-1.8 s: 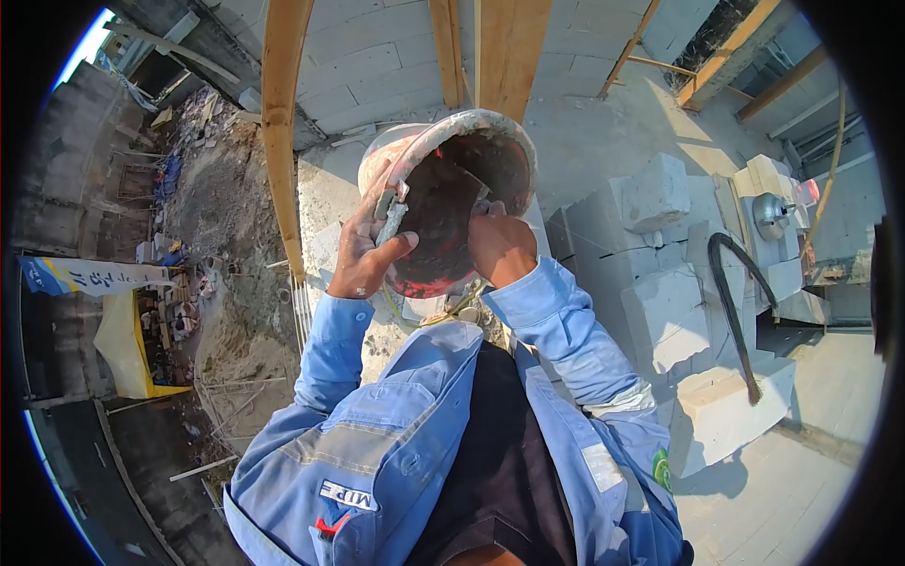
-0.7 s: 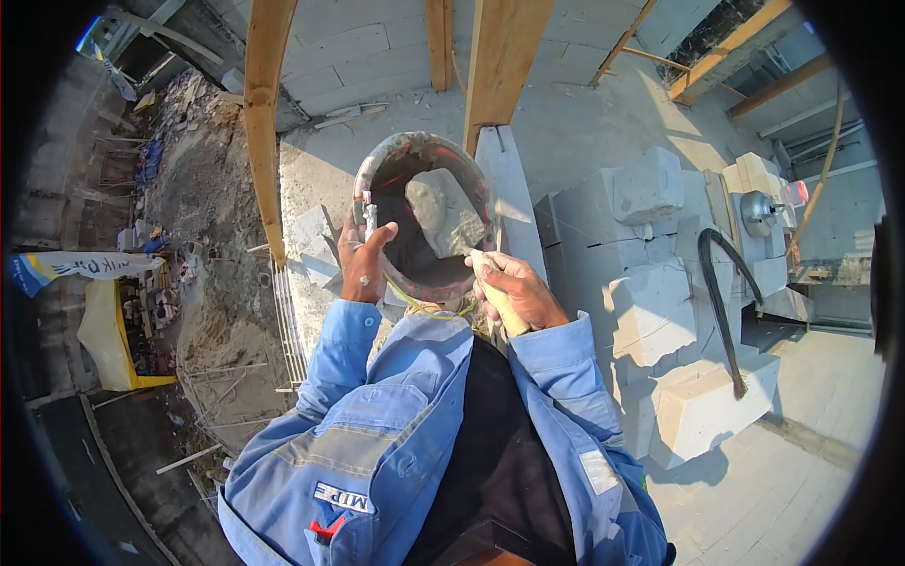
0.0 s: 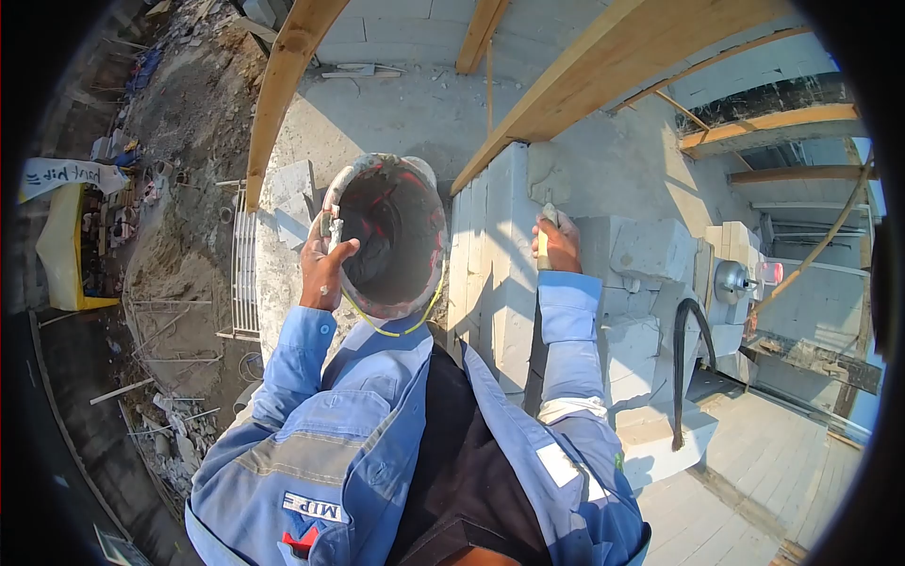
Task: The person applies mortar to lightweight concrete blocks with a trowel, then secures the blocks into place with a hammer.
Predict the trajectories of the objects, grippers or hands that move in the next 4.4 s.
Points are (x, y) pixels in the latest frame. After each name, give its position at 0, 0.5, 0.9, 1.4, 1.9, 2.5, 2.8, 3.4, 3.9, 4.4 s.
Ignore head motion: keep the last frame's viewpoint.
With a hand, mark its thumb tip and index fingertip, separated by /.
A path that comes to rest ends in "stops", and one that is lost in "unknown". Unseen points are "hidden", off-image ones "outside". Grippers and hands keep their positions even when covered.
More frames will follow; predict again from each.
mortar-stained red bucket: (386, 236) (375, 232) (396, 231) (402, 234) (416, 228) (427, 217) (435, 211) (416, 229) (402, 229) (422, 231)
wooden-handled trowel: (547, 205) (548, 225) (542, 266) (536, 258) (480, 232) (425, 275) (476, 263) (544, 198) (545, 220) (542, 238)
left hand: (353, 246)/(335, 210) (347, 241)/(331, 204) (367, 236)/(352, 201) (375, 240)/(362, 202) (387, 250)/(381, 194) (408, 237)/(398, 183) (400, 212)/(383, 175) (384, 229)/(369, 195) (375, 232)/(360, 197) (392, 232)/(383, 194)
right hand: (539, 216)/(538, 216) (531, 247)/(548, 238) (519, 296)/(538, 284) (518, 283)/(539, 270) (483, 276)/(493, 252) (433, 297)/(427, 297) (487, 302)/(473, 284) (543, 208)/(539, 212) (537, 236)/(537, 238) (530, 259)/(532, 256)

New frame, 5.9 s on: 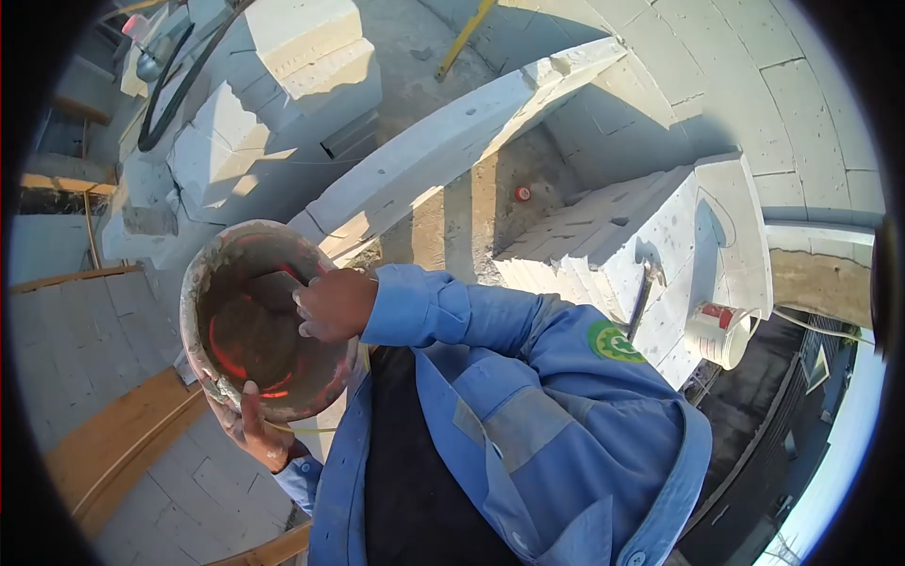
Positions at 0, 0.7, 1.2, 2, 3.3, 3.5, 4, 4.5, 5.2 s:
mortar-stained red bucket: (266, 323) (568, 289) (587, 228) (561, 289) (553, 258) (580, 231) (671, 196) (723, 190) (745, 165)
wooden-handled trowel: (287, 294) (595, 296) (607, 241) (580, 274) (577, 256) (604, 247) (633, 202) (697, 181) (704, 174)
claw hammer: (643, 294) (654, 305) (658, 330) (668, 349) (668, 349) (668, 349) (668, 349) (668, 349) hidden
white lightweight concrete block: (734, 233) (734, 233) (734, 233) (723, 205) (663, 291) (677, 289) (703, 281) stops
left hand: (250, 391)/(217, 365) (541, 299)/(522, 252) (563, 229)/(540, 179) (552, 337)/(519, 317) (540, 282)/(491, 234) (559, 249)/(518, 189) (645, 196)/(649, 142) (708, 169)/(716, 137) (726, 153)/(740, 145)
right hand: (308, 331)/(320, 309) (629, 338)/(642, 335) (658, 363)/(662, 361) (742, 216)/(753, 189) (688, 319)/(679, 290) (699, 333)/(707, 287) (619, 244)/(634, 228) (680, 214)/(687, 214) (705, 177)/(691, 174)

